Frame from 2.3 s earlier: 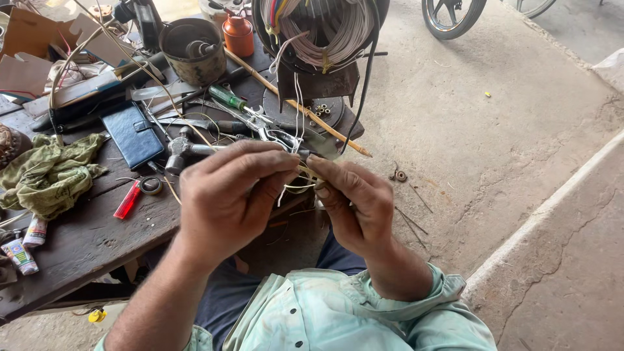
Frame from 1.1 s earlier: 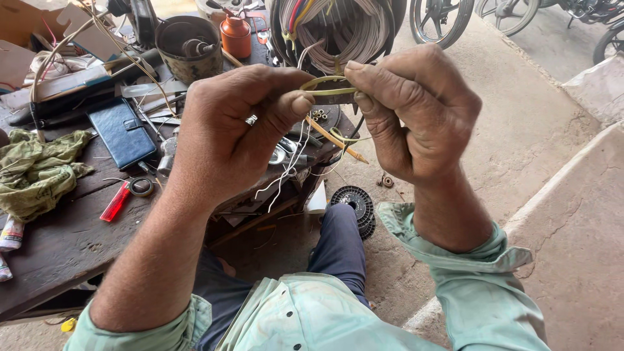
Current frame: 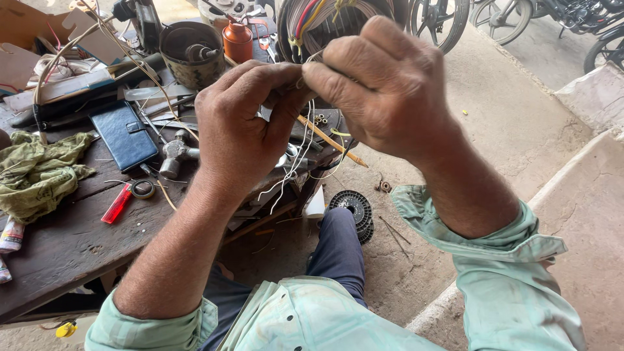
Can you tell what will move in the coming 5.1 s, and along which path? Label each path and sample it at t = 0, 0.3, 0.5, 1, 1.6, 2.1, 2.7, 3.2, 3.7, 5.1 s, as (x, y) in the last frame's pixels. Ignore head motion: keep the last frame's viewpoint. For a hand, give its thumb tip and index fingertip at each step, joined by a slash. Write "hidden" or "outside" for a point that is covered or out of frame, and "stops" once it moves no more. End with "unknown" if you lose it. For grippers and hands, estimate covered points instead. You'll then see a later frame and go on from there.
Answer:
yellow binding strip: (304, 78) (317, 114) (331, 154) (350, 78) (336, 62) (340, 73) (350, 84) (347, 86) (350, 93) (313, 100)
folded white wire: (302, 146) (302, 146) (302, 146) (292, 110) (286, 147) (237, 167) (288, 196) (304, 172) (316, 149) (307, 211)
left hand: (307, 88)/(297, 80) (305, 147)/(290, 152) (307, 187)/(306, 186) (292, 116)/(300, 109) (270, 216)/(276, 205) (214, 234)/(214, 224) (274, 270)/(282, 264) (304, 214)/(302, 189) (311, 171)/(311, 157) (271, 167)/(271, 162)
right hand: (327, 81)/(309, 68) (323, 99)/(299, 79) (315, 114)/(296, 106) (347, 56)/(339, 41) (336, 67)/(339, 41) (339, 82)/(344, 61) (310, 95)/(315, 85) (302, 119)/(313, 109) (309, 118)/(316, 111) (340, 100)/(340, 98)

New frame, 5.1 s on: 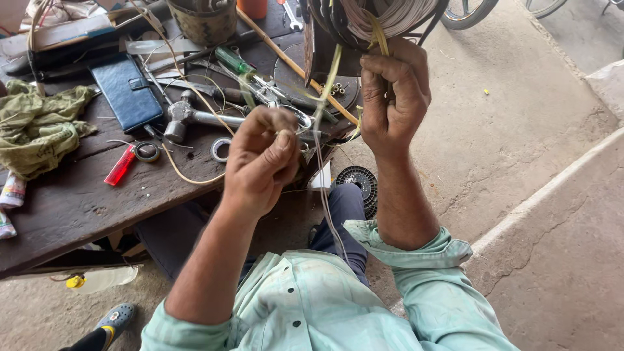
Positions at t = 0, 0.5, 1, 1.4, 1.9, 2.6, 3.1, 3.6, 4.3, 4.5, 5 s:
yellow binding strip: (336, 63) (337, 63) (395, 93) (405, 74) (359, 84) (345, 104) (343, 56) (348, 75) (342, 75) (343, 73) (382, 81)
folded white wire: (324, 190) (303, 115) (186, 233) (233, 56) (216, 65) stops
left hand: (284, 137)/(283, 132) (326, 120)/(309, 98) (65, 258)/(108, 247) (275, 127)/(283, 117) (316, 86)/(313, 40) (284, 97)/(279, 94) (300, 86)/(297, 76) (332, 92)/(335, 89) (321, 70)/(316, 52) (321, 76)/(320, 45) (371, 100)/(375, 61)
right hand: (366, 66)/(366, 63) (371, 57)/(369, 54) (376, 63)/(376, 49) (393, 65)/(393, 61) (358, 142)/(354, 143) (413, 38)/(427, 17) (403, 49)/(409, 53) (349, 99)/(354, 91) (400, 21)/outside unknown

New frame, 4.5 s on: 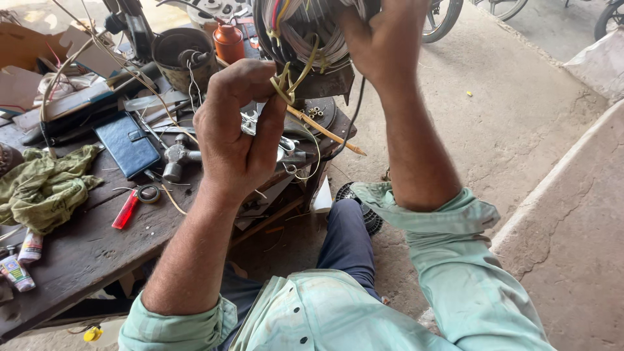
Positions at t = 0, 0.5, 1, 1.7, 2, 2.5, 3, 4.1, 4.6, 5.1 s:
yellow binding strip: (291, 86) (333, 90) (300, 123) (340, 123) (330, 121) (326, 136) (340, 130) (349, 80) (344, 71) (357, 62)
left hand: (274, 92)/(265, 66) (322, 106)/(317, 73) (271, 186)/(260, 176) (256, 124)/(258, 126) (306, 128)/(285, 156) (372, 20)/(367, 45) (385, 27)/(366, 54) (287, 94)/(301, 120) (303, 95)/(312, 126) (349, 123)/(343, 124)

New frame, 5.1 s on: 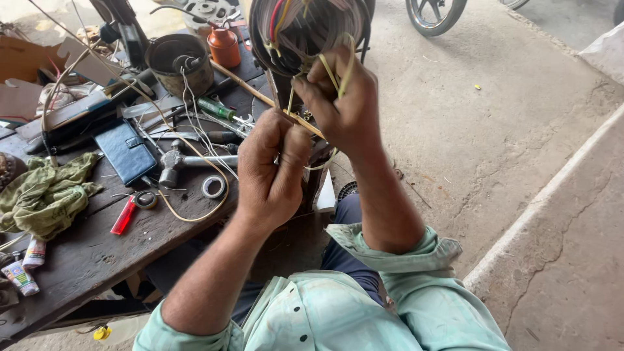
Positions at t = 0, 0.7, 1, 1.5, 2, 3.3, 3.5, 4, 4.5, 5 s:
yellow binding strip: (324, 70) (324, 144) (320, 163) (291, 151) (302, 125) (302, 73) (296, 76) (291, 75) (297, 83) (319, 127)
left hand: (311, 135)/(310, 134) (300, 153)/(312, 125) (298, 168)/(317, 132) (301, 158)/(308, 137) (303, 151)/(295, 150) (209, 153)/(229, 161) (257, 152)/(269, 169) (275, 143)/(261, 141) (294, 164)/(305, 141) (321, 176)/(332, 158)
right hand: (301, 84)/(323, 89) (332, 227)/(330, 162) (341, 187)/(334, 157) (435, 106)/(410, 104) (311, 124)/(309, 114) (454, 43)/(422, 71) (436, 14)/(404, 59) outside/(404, 13) (431, 32)/(400, 67) (344, 174)/(336, 135)

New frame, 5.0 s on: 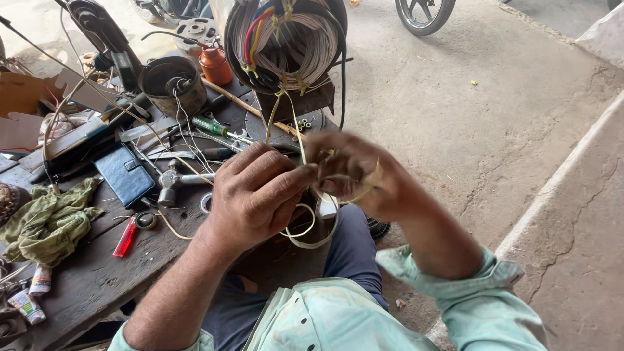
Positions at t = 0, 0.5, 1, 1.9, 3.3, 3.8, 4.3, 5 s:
yellow binding strip: (297, 137) (298, 147) (294, 141) (281, 84) (288, 87) (286, 85) (272, 83) (292, 116)
left hand: (305, 185)/(313, 167) (285, 200)/(296, 188) (270, 168)/(281, 140) (176, 136)/(191, 135) (254, 105)/(241, 94) (272, 97)/(253, 91) (272, 119)/(260, 124) (311, 183)/(300, 179)
right hand: (326, 182)/(315, 143) (307, 188)/(286, 174) (296, 159)/(292, 144) (417, 68)/(403, 93) (317, 61)/(315, 49) (300, 48)/(297, 44) (284, 74)/(286, 55) (319, 125)/(321, 127)

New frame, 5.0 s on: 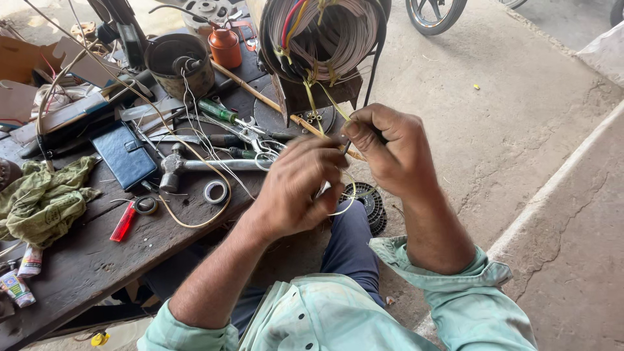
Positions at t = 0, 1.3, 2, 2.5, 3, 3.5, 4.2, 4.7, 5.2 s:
yellow binding strip: (322, 112) (326, 117) (305, 103) (312, 103) (296, 96) (294, 92) (309, 107) (312, 123) (311, 105)
left hand: (337, 184)/(325, 178) (305, 119)/(310, 102) (308, 116)/(311, 111) (300, 130)/(309, 114) (304, 133)/(303, 126) (301, 124)/(300, 117) (299, 128)/(295, 130) (305, 140)/(301, 135) (284, 136)/(300, 124)
right hand: (348, 123)/(349, 125) (345, 148)/(335, 144) (313, 134)/(308, 127) (314, 148)/(315, 138) (311, 119)/(295, 99) (302, 117)/(301, 103) (313, 129)/(318, 101) (307, 127)/(308, 109) (352, 129)/(348, 119)

